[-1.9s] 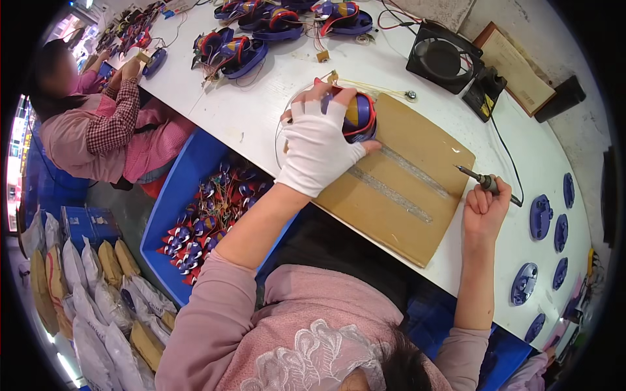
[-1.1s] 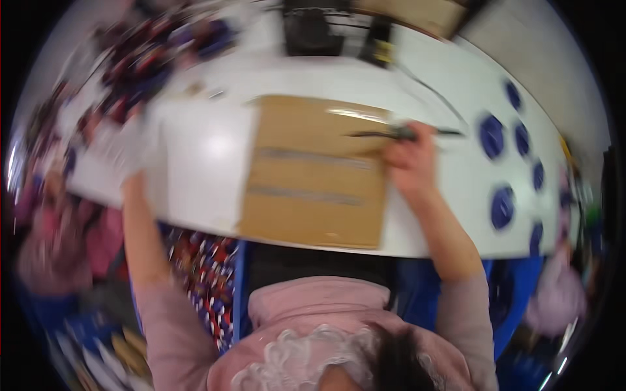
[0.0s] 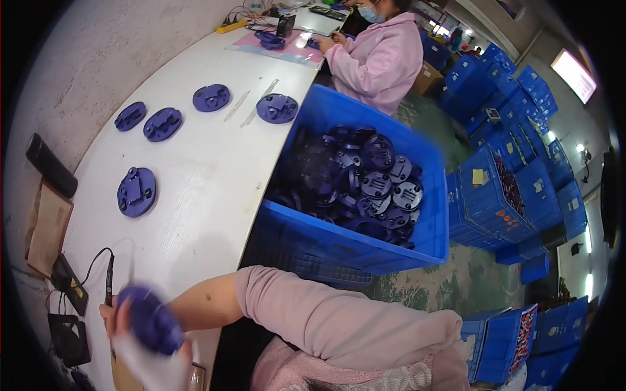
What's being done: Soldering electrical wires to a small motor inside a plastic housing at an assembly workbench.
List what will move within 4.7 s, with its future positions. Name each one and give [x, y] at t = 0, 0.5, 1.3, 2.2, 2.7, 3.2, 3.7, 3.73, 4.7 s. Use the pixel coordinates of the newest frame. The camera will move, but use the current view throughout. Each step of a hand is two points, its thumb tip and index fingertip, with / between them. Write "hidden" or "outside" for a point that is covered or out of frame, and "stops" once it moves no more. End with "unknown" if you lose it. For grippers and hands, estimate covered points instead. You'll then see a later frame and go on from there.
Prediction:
soldering iron: [109, 298] [125, 273] [119, 289] [116, 257] [116, 260] [117, 267] stops
purple plastic motor base: [151, 320] [149, 370] [152, 384] [157, 386] stops
left hand: [182, 329]/[130, 300] [175, 376]/[132, 379] [175, 390]/outside outside outside outside outside outside unknown
right hand: [108, 302]/[116, 308] [121, 280]/[126, 281] [113, 278]/[117, 284] [114, 252]/[120, 256] [111, 252]/[117, 260] [112, 259]/[118, 267] stops

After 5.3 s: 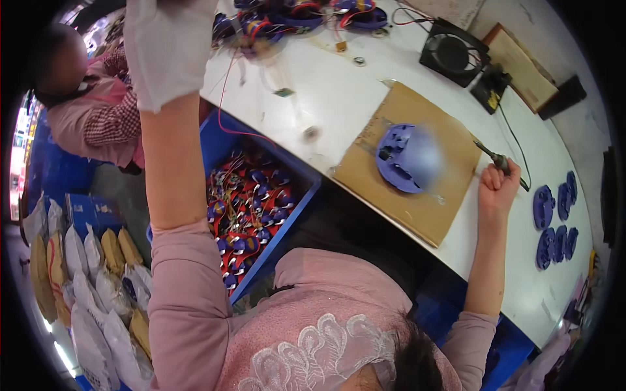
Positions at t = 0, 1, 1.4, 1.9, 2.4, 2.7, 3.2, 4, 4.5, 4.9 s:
soldering iron: [501, 162] [496, 162] [492, 165] [477, 170] [455, 175] [452, 174] [452, 172] [453, 173] [457, 173] [464, 173]
left hand: outside [366, 106]/[371, 97] [380, 112]/[388, 110] [383, 151]/[381, 144] [380, 176]/[378, 176] [380, 177]/[377, 179] unknown
right hand: [509, 158]/[505, 165] [509, 160]/[501, 160] [506, 161]/[497, 161] [493, 163]/[483, 163] [473, 167]/[465, 170] [470, 166]/[463, 169] [469, 163]/[462, 167] [471, 164]/[462, 166] [475, 165]/[465, 166] [483, 165]/[473, 167]

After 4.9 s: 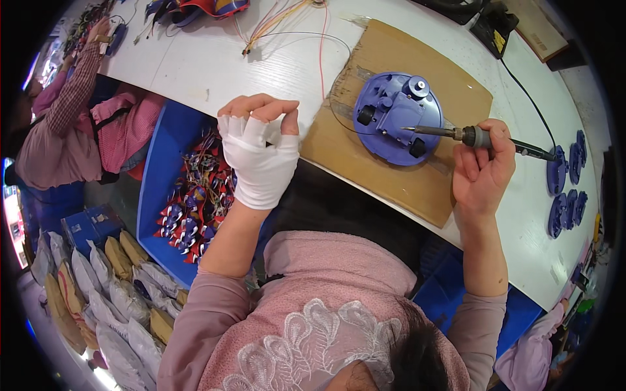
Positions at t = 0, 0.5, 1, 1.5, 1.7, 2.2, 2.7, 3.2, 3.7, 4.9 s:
soldering iron: [474, 137] [494, 129] [484, 124] [482, 122] [483, 123] [484, 123] [483, 123] [482, 124] [485, 123] [502, 127]
left hand: [295, 114]/[291, 108] [304, 96]/[309, 88] [339, 99]/[337, 92] [394, 118]/[407, 109] [395, 113]/[400, 106] [401, 109]/[398, 104] [402, 109]/[399, 104] [404, 109]/[401, 104] [402, 109]/[400, 103] [412, 143]/[399, 51]
right hand: [498, 128]/[486, 130] [516, 122]/[502, 122] [504, 120]/[492, 118] [502, 116]/[489, 115] [502, 116]/[490, 115] [505, 118]/[491, 120] [504, 118]/[490, 118] [502, 119]/[490, 117] [505, 118]/[490, 119] [520, 126]/[511, 125]

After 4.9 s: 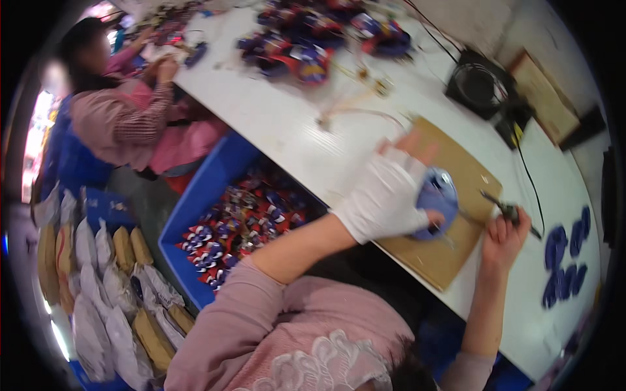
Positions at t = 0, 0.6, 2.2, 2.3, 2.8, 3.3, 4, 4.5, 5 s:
soldering iron: [509, 211] [514, 213] [506, 212] [505, 211] [496, 203] [487, 199] [513, 199] [518, 202] [524, 198]
purple plastic motor base: [430, 203] [384, 140] [278, 63] [275, 62] [264, 67] stops
purple and red toy shell with wires: [307, 64] [307, 64] [263, 64] [261, 62] [251, 63] stops
purple plastic motor base: [556, 247] [556, 247] [556, 247] [556, 247] [556, 247] [558, 254] [445, 202] [433, 202] [433, 202]
left hand: [433, 220]/[437, 150] [355, 122]/[353, 123] [290, 76]/[248, 60] [285, 70]/[244, 57] [326, 48]/[306, 29] [547, 263]/[568, 234] [429, 235]/[457, 174] [415, 222]/[415, 168] [237, 226]/[230, 214]
right hand: [524, 210]/[516, 209] [524, 208]/[518, 210] [517, 206]/[511, 208] [516, 206]/[510, 207] [504, 196]/[501, 210] [483, 203]/[486, 199] [521, 196]/[516, 201] [525, 197]/[522, 208] [530, 195]/[526, 207]

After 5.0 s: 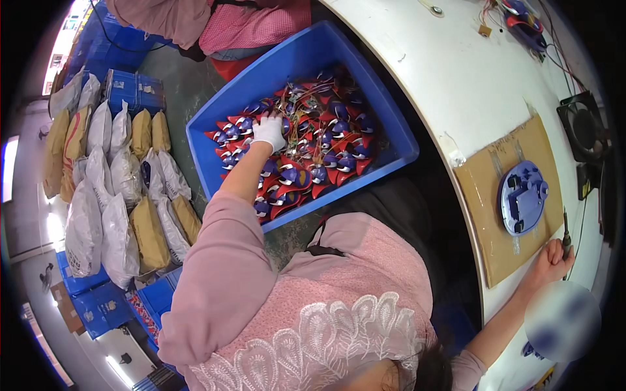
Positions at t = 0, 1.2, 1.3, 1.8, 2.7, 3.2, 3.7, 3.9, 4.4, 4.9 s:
soldering iron: [566, 242] [561, 240] [561, 240] [560, 244] [559, 245] [550, 241] [544, 235] stops
purple and red toy shell with wires: [273, 125] [466, 20] [427, 23] outside stops
left hand: [282, 129]/[278, 115] [505, 51]/[520, 29] [444, 49]/[465, 30] [499, 89]/[503, 67] [522, 103]/[512, 94] [526, 152]/[521, 145] [495, 194]/[501, 196] stops
right hand: [571, 243]/[564, 251] [568, 244]/[563, 248] [568, 244]/[563, 246] [567, 246]/[563, 246] [568, 249]/[563, 246] [563, 245]/[557, 242] [558, 238]/[552, 235] stops

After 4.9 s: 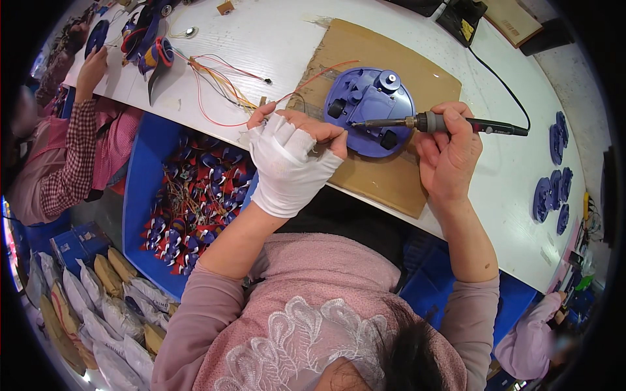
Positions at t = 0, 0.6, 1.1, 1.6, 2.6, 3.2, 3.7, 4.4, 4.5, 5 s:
soldering iron: [432, 123] [432, 120] [439, 122] [466, 116] [455, 113] [457, 112] [458, 113] [461, 112] [462, 112] [474, 114]
purple plastic motor base: [370, 111] [370, 111] [370, 111] [370, 111] [370, 111] [370, 111] [370, 111] [370, 111] [370, 111] [372, 86]
left hand: [339, 135]/[333, 137] [337, 134]/[334, 135] [340, 137]/[335, 138] [340, 58]/[336, 49] [367, 97]/[364, 94] [374, 106]/[372, 102] unknown

